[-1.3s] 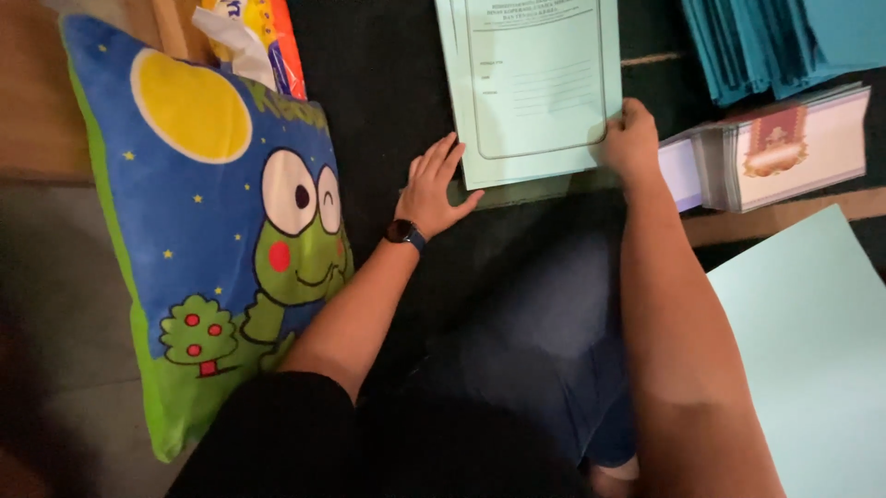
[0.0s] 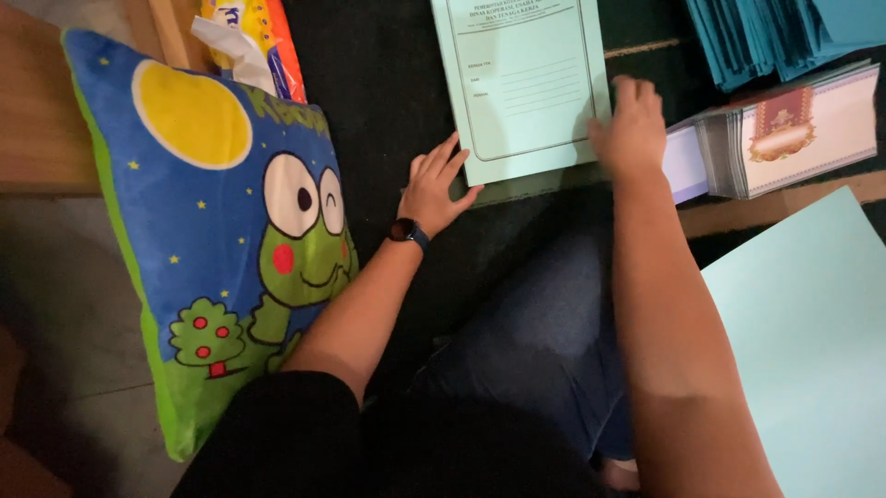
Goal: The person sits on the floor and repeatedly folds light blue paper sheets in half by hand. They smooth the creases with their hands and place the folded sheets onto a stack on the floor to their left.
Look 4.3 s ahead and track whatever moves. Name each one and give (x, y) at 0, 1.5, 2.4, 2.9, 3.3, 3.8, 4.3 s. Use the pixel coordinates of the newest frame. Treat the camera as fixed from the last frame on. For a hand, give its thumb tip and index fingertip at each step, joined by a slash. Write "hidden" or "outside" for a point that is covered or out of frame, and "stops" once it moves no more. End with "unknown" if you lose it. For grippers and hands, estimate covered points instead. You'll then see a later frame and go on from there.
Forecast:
light blue printed paper folder: (811, 353) (811, 353) (803, 402) (800, 390) (774, 374) (759, 358) (753, 361)
stack of large light blue sheets: (817, 367) (817, 367) (796, 403) (776, 385) stops
left hand: (480, 185)/(469, 151) (480, 191)/(481, 156) (801, 360)/(806, 294) outside outside outside outside
right hand: (596, 125)/(618, 81) (783, 455)/(828, 426) outside outside outside outside outside

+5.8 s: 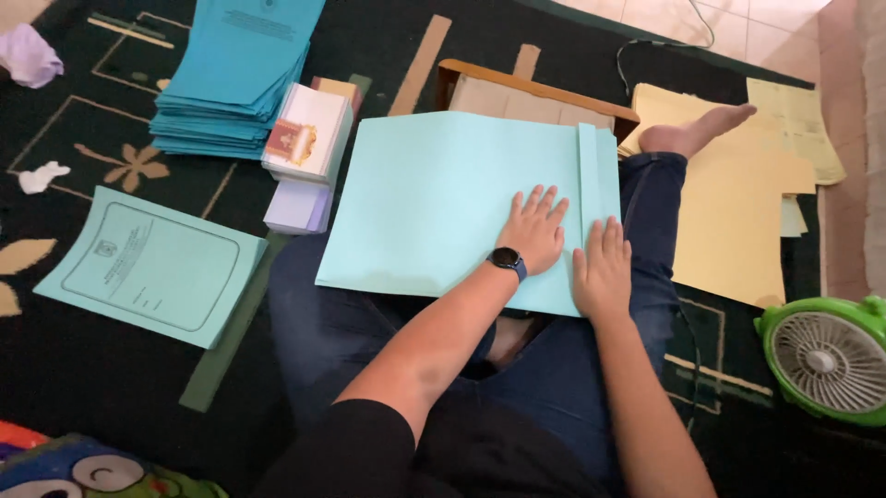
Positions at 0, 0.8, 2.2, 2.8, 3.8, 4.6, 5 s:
light blue printed paper folder: (468, 208) (478, 212) (494, 215) (504, 212) (497, 215) stops
left hand: (561, 229)/(566, 202) (627, 232)/(610, 217) (422, 233)/(407, 209) (487, 193)/(471, 159) (483, 199)/(469, 165) (492, 235)/(480, 193) (483, 318)/(479, 247)
right hand: (575, 252)/(597, 225) (619, 272)/(623, 244) (530, 265)/(545, 239) (527, 255)/(539, 225) (529, 246)/(539, 214) (539, 262)/(549, 231) (517, 168)/(530, 143)

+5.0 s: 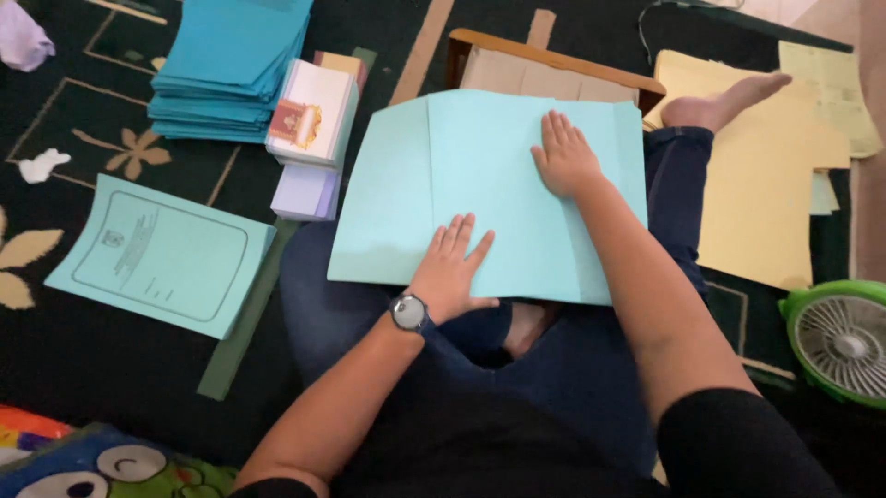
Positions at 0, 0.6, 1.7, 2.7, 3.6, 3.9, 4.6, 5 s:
light blue printed paper folder: (507, 196) (511, 189) (370, 152) (186, 256) (190, 258) (186, 260) (167, 256) (167, 256)
light blue printed paper folder: hidden hidden (448, 177) (448, 177) (448, 177) (448, 177) (448, 177) (498, 198)
left hand: (498, 308)/(492, 234) (483, 239)/(489, 213) (315, 298)/(325, 291) (216, 328)/(170, 328) (216, 326)/(172, 328) (220, 325)/(177, 327) (230, 323)/(168, 320) (202, 307)/(155, 296)
right hand: (531, 147)/(544, 120) (676, 213)/(637, 208) (473, 207)/(472, 160) (226, 216)/(213, 218) (243, 231)/(234, 204) (240, 242)/(234, 217) (222, 240)/(205, 205) (598, 267)/(594, 267)

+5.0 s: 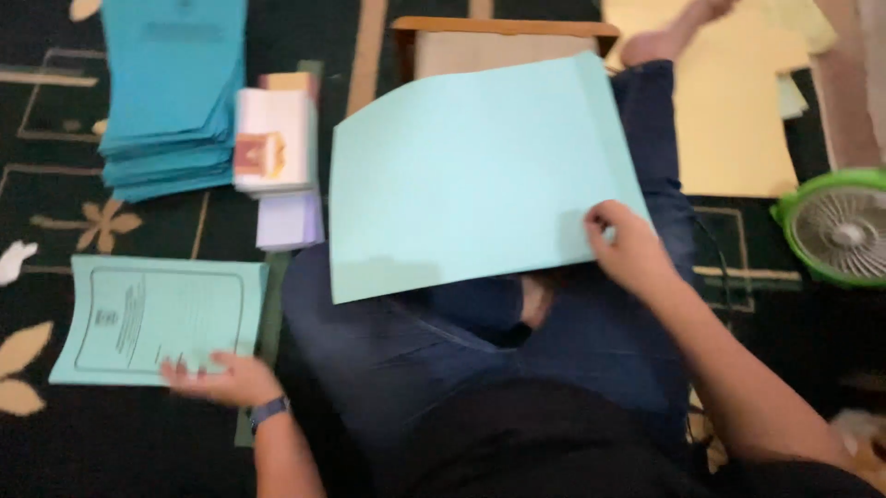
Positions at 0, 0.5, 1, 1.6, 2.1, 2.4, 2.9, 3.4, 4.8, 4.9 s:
light blue printed paper folder: (478, 180) (492, 172) (499, 170) (491, 171) stops
left hand: (215, 362)/(165, 365) (602, 185)/(613, 175) (598, 176)/(656, 155) (594, 179)/(639, 153) (594, 179)/(637, 152) (601, 184)/(645, 163) (602, 184)/(649, 167) (601, 186)/(646, 170) (623, 186)/(604, 181) (627, 187)/(605, 181)
right hand: (593, 226)/(589, 226) (637, 234)/(669, 203) (643, 241)/(643, 210) (649, 240)/(647, 208) (641, 232)/(654, 197) (639, 236)/(651, 199) (642, 236)/(659, 200) (643, 233)/(656, 199) (636, 227)/(641, 214) (636, 226)/(638, 214)

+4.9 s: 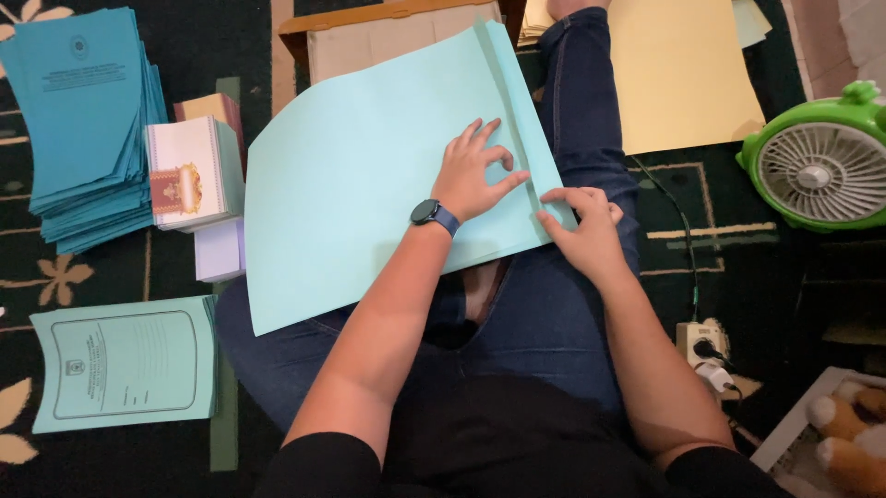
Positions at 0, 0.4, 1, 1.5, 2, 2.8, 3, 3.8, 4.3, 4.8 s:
light blue printed paper folder: (395, 177) (393, 177) (384, 179) (381, 185) (382, 189) (383, 187) (381, 179) (386, 178) (437, 154) (393, 185)
left hand: (527, 176)/(507, 172) (525, 175)/(505, 171) (513, 161)/(506, 132) (507, 163)/(492, 124) (497, 162)/(487, 129) (452, 147)/(443, 115) (458, 144)/(445, 112) (477, 144)/(476, 124) (424, 134)/(410, 111) (327, 226)/(305, 194)
right hand: (543, 217)/(545, 203) (548, 216)/(549, 200) (544, 178)/(530, 144) (551, 176)/(516, 160) (481, 101)/(471, 68) (479, 104)/(472, 68) (521, 210)/(518, 168) (540, 200)/(549, 191) (480, 301)/(495, 225) (456, 254)/(456, 213)

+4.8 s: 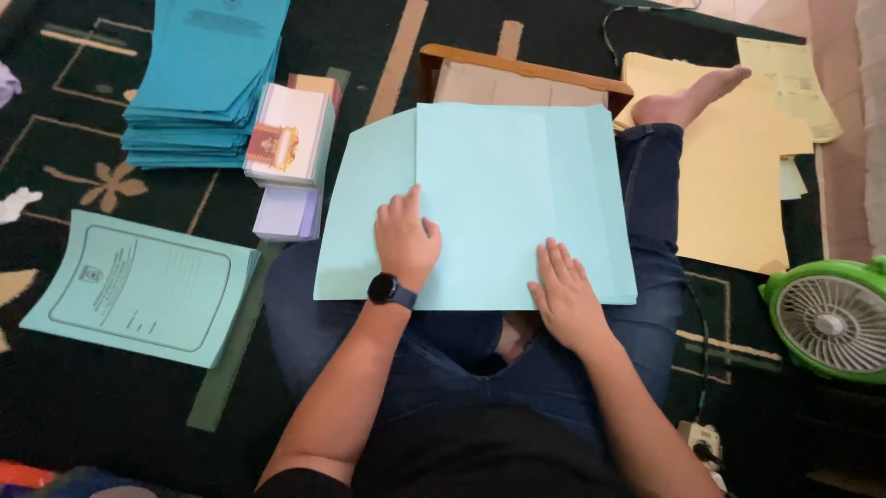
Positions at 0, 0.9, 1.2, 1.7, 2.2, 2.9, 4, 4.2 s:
light blue printed paper folder: (496, 208) (486, 210) (485, 210) (491, 208) (489, 206) (510, 197) (232, 189) (147, 235)
left hand: (423, 222)/(416, 189) (447, 221)/(434, 185) (447, 221)/(433, 185) (450, 221)/(437, 185) (452, 221)/(438, 182) (452, 246)/(466, 269) (153, 330)/(162, 304) (115, 379)/(104, 370)
right hand: (530, 284)/(538, 250) (519, 188)/(535, 160) (517, 146)/(532, 121) (526, 215)/(542, 185) (525, 224)/(539, 195) (584, 245)/(588, 230) (319, 200)/(310, 186) (215, 202)/(194, 190)

